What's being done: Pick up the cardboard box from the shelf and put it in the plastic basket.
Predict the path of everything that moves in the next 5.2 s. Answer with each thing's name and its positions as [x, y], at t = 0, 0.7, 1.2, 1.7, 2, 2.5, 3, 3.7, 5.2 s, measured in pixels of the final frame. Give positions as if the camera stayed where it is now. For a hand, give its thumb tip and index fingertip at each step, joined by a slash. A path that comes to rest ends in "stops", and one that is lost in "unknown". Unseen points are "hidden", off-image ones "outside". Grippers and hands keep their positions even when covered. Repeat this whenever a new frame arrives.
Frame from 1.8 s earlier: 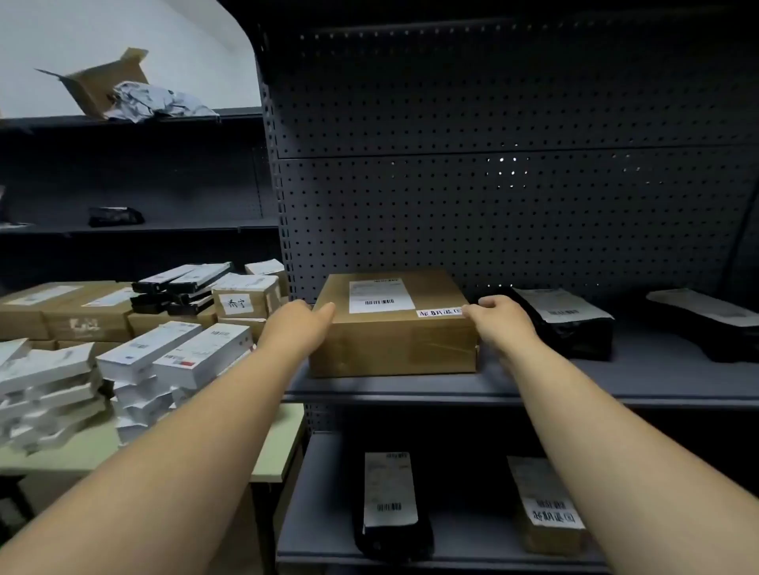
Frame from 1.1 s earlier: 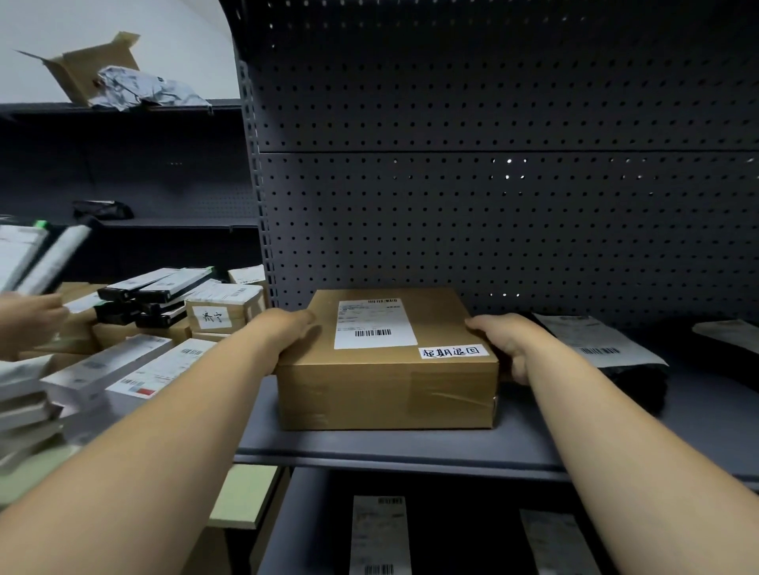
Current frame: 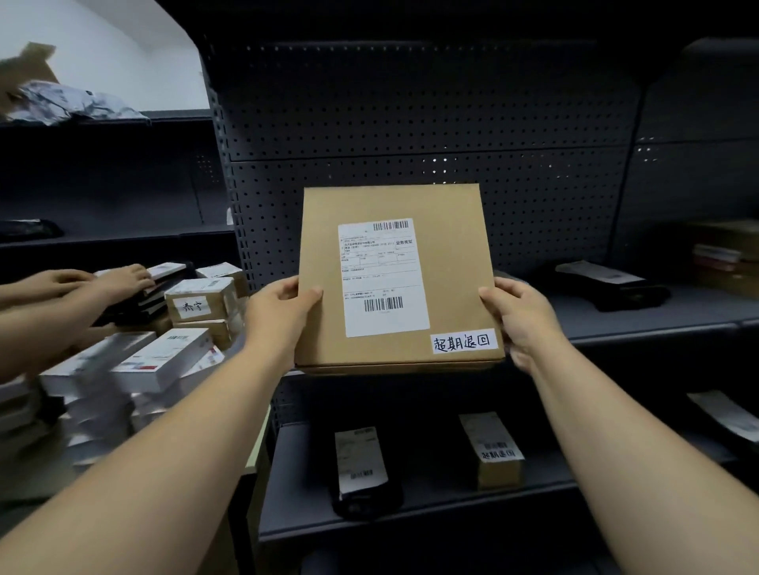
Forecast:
flat plain cardboard box: [397, 279] [717, 272] outside outside outside outside outside outside outside
left hand: [314, 282]/[311, 274] [611, 263]/[604, 253] outside outside outside outside outside outside outside
right hand: [479, 287]/[479, 277] outside outside outside outside outside outside outside outside

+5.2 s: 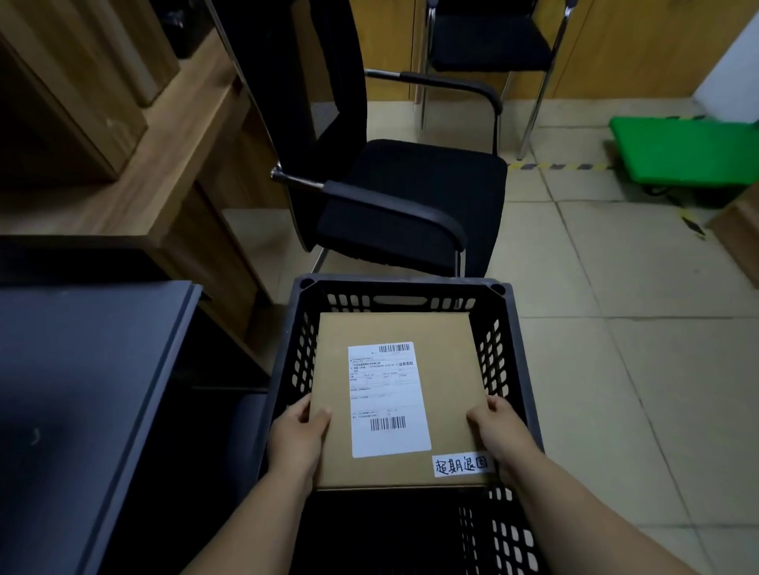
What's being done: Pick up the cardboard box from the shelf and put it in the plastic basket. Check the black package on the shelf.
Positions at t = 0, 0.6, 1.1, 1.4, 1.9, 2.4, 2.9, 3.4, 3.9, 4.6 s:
left hand: [325, 409]/[322, 393] [334, 403]/[339, 391] [336, 408]/[339, 397] [334, 409]/[334, 400] [344, 397]/[336, 389] [357, 323]/[348, 320] [304, 230]/[268, 253] unknown
right hand: [472, 411]/[470, 398] [456, 407]/[459, 395] [449, 416]/[453, 402] [446, 416]/[450, 402] [443, 402]/[450, 386] [436, 345]/[437, 326] [480, 243]/[463, 217] unknown

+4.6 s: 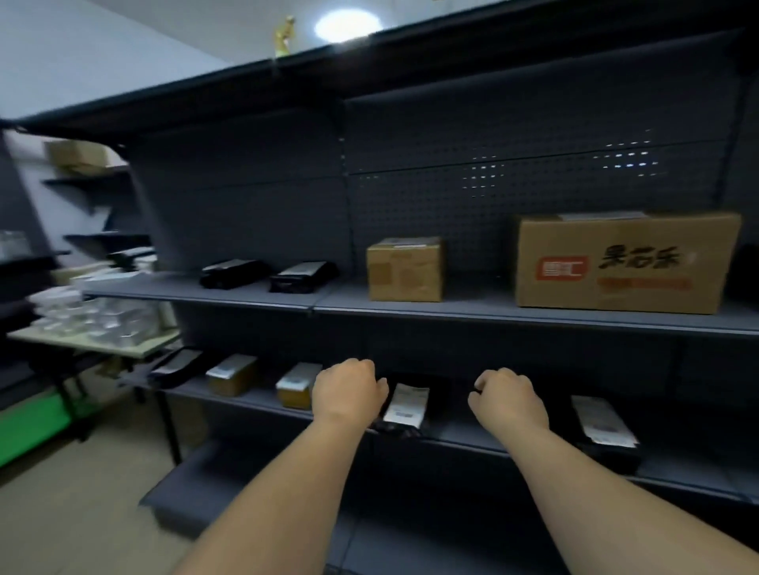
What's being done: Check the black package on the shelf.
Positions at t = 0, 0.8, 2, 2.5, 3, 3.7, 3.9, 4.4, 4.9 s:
black plastic mailer package: [234, 274] [234, 274] [234, 274] [232, 276] [226, 269] [211, 254] [210, 253] [211, 252] [216, 267]
left hand: [383, 372]/[367, 378] [194, 320]/[183, 328] [189, 259]/[185, 266] [219, 261]/[225, 270] [210, 255]/[217, 262] [199, 257]/[195, 248] [198, 256]/[192, 248] [197, 250]/[200, 246] [206, 261]/[202, 261]
right hand: [476, 384]/[475, 379] [260, 319]/[266, 315] [228, 268]/[234, 269] [239, 264]/[233, 266] [232, 260]/[230, 262] [222, 257]/[221, 251] [222, 257]/[221, 251] [223, 254]/[220, 250] [226, 266]/[228, 266]

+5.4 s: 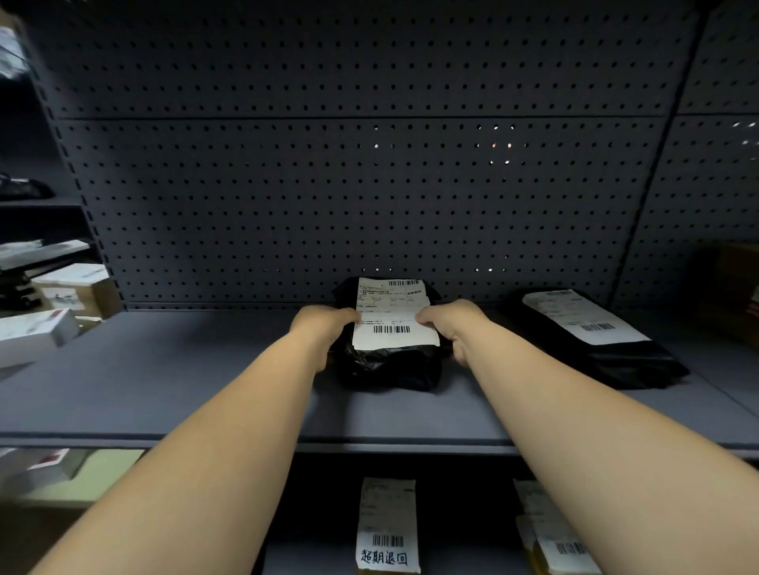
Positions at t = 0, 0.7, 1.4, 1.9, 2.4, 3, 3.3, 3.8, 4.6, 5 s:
slimmer black plastic mailer package: [596, 336] [596, 336] [596, 336] [596, 336] [596, 336] [594, 337] [604, 335] [641, 294] [654, 287] [623, 313]
left hand: [359, 316]/[355, 320] [362, 293]/[347, 312] [487, 299]/[459, 302] [579, 300]/[552, 312] [566, 306]/[541, 325] [560, 308]/[539, 321] [566, 305]/[560, 322] [591, 297]/[595, 295] [593, 292]/[602, 285] [569, 298]/[574, 300]
right hand: [417, 322]/[419, 320] [432, 294]/[442, 300] [552, 306]/[552, 288] [666, 308]/[659, 296] [644, 315]/[637, 320] [618, 318]/[623, 325] [627, 317]/[618, 324] [672, 295]/[678, 291] [674, 294]/[687, 287] [638, 300]/[647, 301]

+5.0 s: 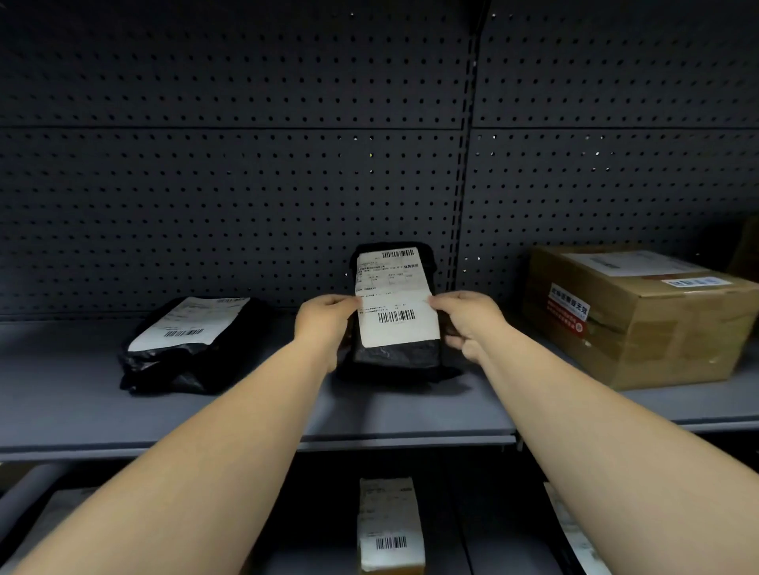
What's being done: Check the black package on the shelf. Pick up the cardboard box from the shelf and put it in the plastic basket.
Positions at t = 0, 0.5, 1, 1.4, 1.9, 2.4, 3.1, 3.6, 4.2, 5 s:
slimmer black plastic mailer package: [395, 312] [392, 333] [392, 340] [400, 342] stops
small cardboard box with red print: [640, 314] [640, 314] [640, 314] [640, 314] [640, 314] [640, 314] [640, 314] [640, 314] [638, 316] [655, 286]
left hand: [361, 299]/[363, 301] [362, 318]/[358, 319] [363, 324]/[357, 329] [355, 302]/[352, 317] [393, 309]/[376, 309] [450, 311]/[427, 313] [621, 297]/[580, 310] [627, 281]/[638, 320] [596, 255]/[553, 276] [618, 245]/[603, 255]
right hand: [424, 300]/[428, 300] [418, 320]/[423, 319] [416, 328]/[423, 330] [431, 308]/[433, 316] [441, 306]/[445, 297] [507, 304]/[508, 292] [725, 291]/[710, 277] outside [717, 260]/[697, 275] [736, 270]/[719, 270]

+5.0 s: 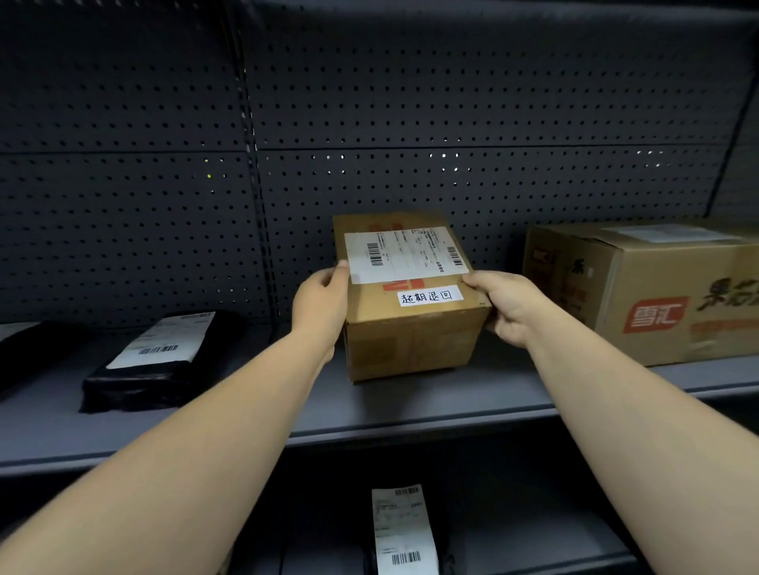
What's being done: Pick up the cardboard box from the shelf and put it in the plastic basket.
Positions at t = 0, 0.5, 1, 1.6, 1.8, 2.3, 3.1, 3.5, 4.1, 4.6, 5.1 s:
small cardboard box with red print: [410, 294] [414, 291] [412, 288] [405, 286] [388, 286] [343, 277] [325, 280] [345, 281] [366, 289] [487, 328] outside
left hand: [339, 258]/[348, 267] [349, 264]/[340, 262] [358, 222]/[310, 183] [333, 199]/[310, 196] [296, 184]/[289, 221] [245, 203]/[236, 248] [211, 271]/[232, 279] [237, 266]/[253, 302] [265, 265]/[273, 293] [372, 291]/[377, 321] outside
right hand: [460, 277]/[454, 277] [473, 296]/[464, 284] [471, 297]/[463, 281] [466, 292]/[459, 275] [458, 286]/[448, 268] [417, 268]/[440, 261] [408, 256]/[398, 242] [432, 265]/[424, 248] [461, 281]/[456, 265] [631, 345]/[622, 319] outside

